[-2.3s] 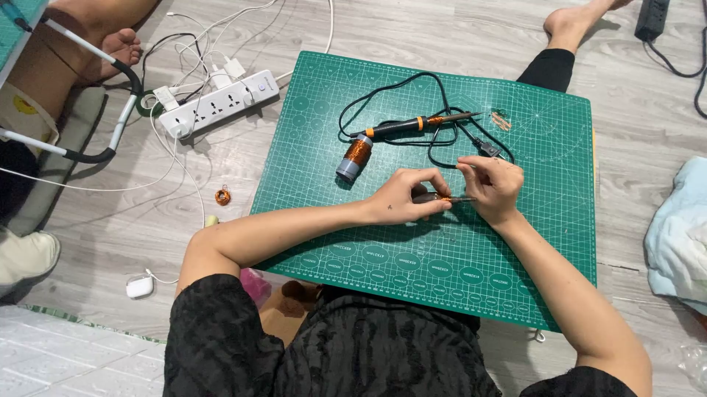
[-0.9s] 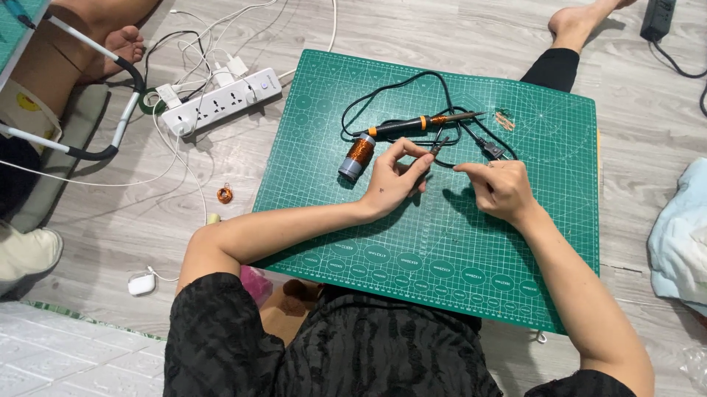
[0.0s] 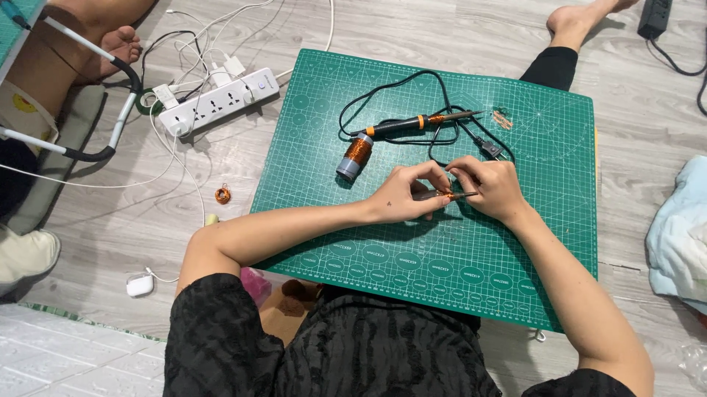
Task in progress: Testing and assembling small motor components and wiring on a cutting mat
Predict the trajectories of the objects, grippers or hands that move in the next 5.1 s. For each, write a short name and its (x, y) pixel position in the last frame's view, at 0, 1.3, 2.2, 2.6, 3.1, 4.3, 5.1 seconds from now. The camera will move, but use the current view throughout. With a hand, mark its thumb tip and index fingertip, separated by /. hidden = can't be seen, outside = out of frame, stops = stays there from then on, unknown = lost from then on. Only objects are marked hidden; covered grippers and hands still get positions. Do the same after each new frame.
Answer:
brown-handled tool wound with copper wire: (435, 195) (426, 168) (436, 189) (435, 199) (435, 199) (420, 165) (432, 186)
left hand: (444, 199)/(447, 189) (433, 164)/(438, 157) (446, 190)/(447, 183) (447, 203)/(449, 180) (448, 206)/(450, 195) (427, 157)/(428, 156) (442, 184)/(447, 179)
right hand: (456, 168)/(452, 168) (458, 175)/(447, 177) (453, 172)/(446, 165) (452, 171)/(456, 171) (456, 174)/(472, 178) (452, 177)/(450, 181) (452, 167)/(447, 166)

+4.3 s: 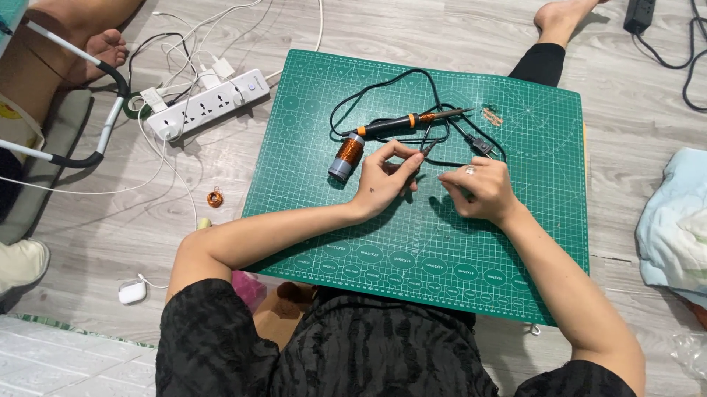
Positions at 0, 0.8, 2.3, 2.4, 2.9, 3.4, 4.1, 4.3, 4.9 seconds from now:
brown-handled tool wound with copper wire: (412, 164) (424, 185) (427, 200) (426, 198) (416, 174) (409, 165) stops
left hand: (418, 156)/(420, 156) (434, 183)/(438, 178) (441, 203)/(443, 195) (440, 200)/(441, 192) (428, 173)/(428, 169) (417, 156)/(417, 154) (419, 156)/(418, 154) stops
right hand: (444, 176)/(442, 179) (443, 166)/(439, 165) (447, 170)/(452, 170) (448, 170)/(453, 170) (455, 167)/(453, 166) (452, 160)/(448, 154) (463, 157)/(463, 147) (449, 165)/(444, 155) (435, 171)/(431, 170)

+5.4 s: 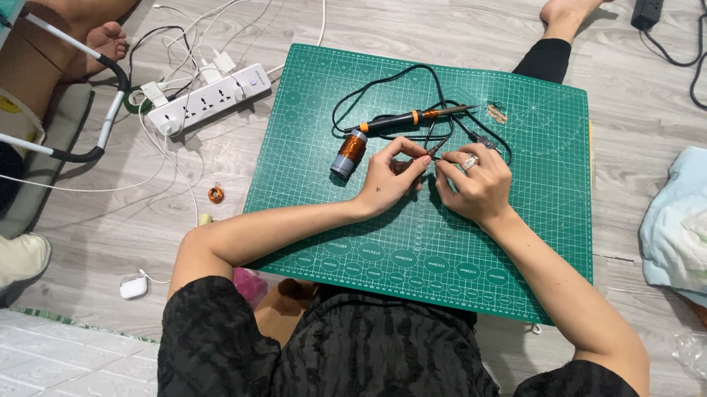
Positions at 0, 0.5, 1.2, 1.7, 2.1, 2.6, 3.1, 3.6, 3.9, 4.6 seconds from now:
brown-handled tool wound with copper wire: (415, 164) (416, 164) (417, 163) (415, 166) (417, 169) (428, 188) (431, 196) (424, 182) (414, 163) (427, 182)
left hand: (428, 158)/(427, 153) (427, 157)/(425, 152) (427, 158)/(427, 154) (426, 157)/(428, 154) (426, 161)/(430, 157) (436, 188)/(441, 178) (440, 202)/(446, 170) (437, 181)/(440, 174) (420, 156)/(424, 157) (435, 183)/(435, 161)
right hand: (443, 161)/(441, 163) (446, 163)/(444, 165) (442, 165)/(438, 168) (451, 170)/(433, 169) (452, 168)/(437, 174) (441, 169)/(442, 168) (449, 161)/(458, 158) (454, 156)/(462, 155) (450, 163)/(441, 163) (443, 160)/(445, 159)

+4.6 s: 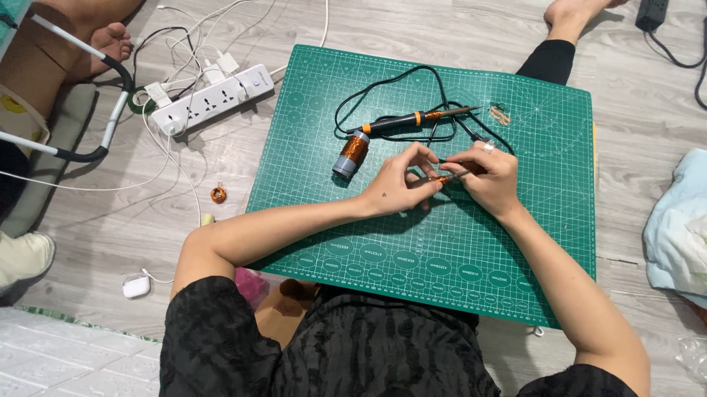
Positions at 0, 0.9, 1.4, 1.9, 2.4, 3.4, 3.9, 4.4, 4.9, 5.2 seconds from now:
brown-handled tool wound with copper wire: (428, 182) (430, 188) (423, 175) (416, 163) (425, 176) (428, 189) (419, 171) (420, 169) (428, 191) (430, 193)
left hand: (436, 183)/(436, 161) (443, 192)/(446, 181) (437, 173)/(440, 167) (425, 155)/(427, 153) (433, 170)/(432, 157) (436, 190)/(442, 185) (427, 168)/(435, 162) (430, 167)/(435, 159) (441, 193)/(445, 181) (441, 200)/(445, 173)
right hand: (443, 160)/(446, 159) (455, 157)/(462, 157) (455, 158)/(461, 160) (451, 166)/(443, 173) (454, 172)/(447, 183) (449, 167)/(455, 164) (448, 166)/(453, 168) (446, 167)/(442, 173) (442, 172)/(447, 170) (443, 178)/(451, 176)

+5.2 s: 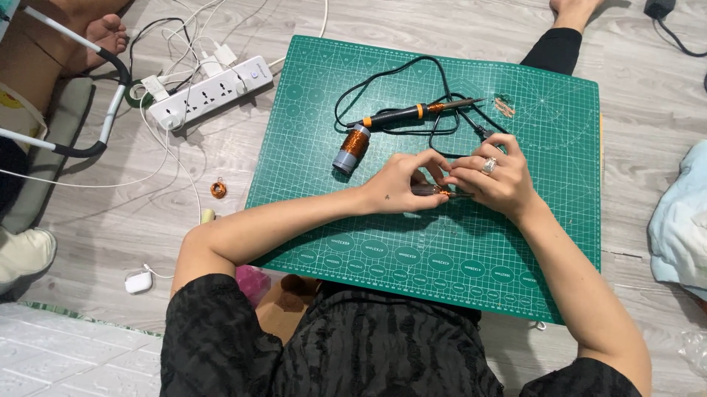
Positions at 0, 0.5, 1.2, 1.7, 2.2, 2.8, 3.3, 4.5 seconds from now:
brown-handled tool wound with copper wire: (432, 190) (431, 190) (431, 190) (428, 190) (424, 181) (423, 179) (421, 179) (416, 161)
left hand: (444, 197)/(448, 169) (444, 198)/(449, 174) (442, 197)/(449, 180) (441, 196)/(442, 189) (436, 179)/(441, 179) (433, 177)/(437, 176) (431, 179)/(432, 177) (427, 154)/(433, 152)

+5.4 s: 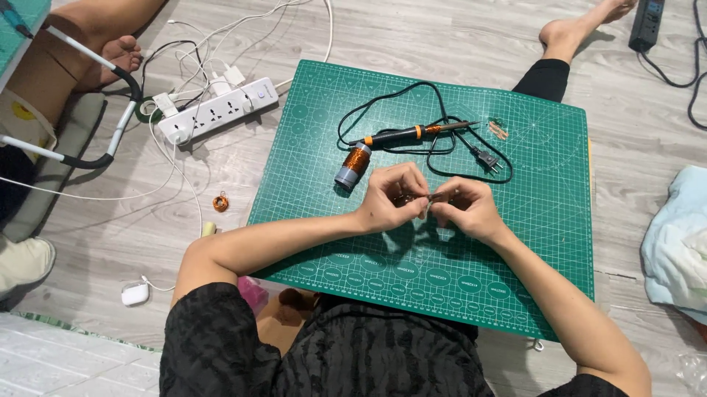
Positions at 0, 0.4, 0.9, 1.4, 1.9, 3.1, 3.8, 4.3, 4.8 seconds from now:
brown-handled tool wound with copper wire: (413, 200) (412, 201) (415, 204) (413, 191) (403, 181) (398, 175) stops
left hand: (432, 197)/(424, 196) (425, 198)/(420, 197) (428, 206)/(430, 201) (429, 186)/(427, 197) (406, 149)/(419, 169) (386, 137)/(404, 151) (393, 136)/(410, 155) stops
right hand: (432, 208)/(435, 200) (428, 205)/(429, 201) (430, 206)/(431, 204) (428, 203)/(426, 203) (422, 205)/(426, 209) (421, 217)/(417, 219) (445, 181)/(463, 146) (422, 195)/(418, 195) (422, 188)/(420, 191)

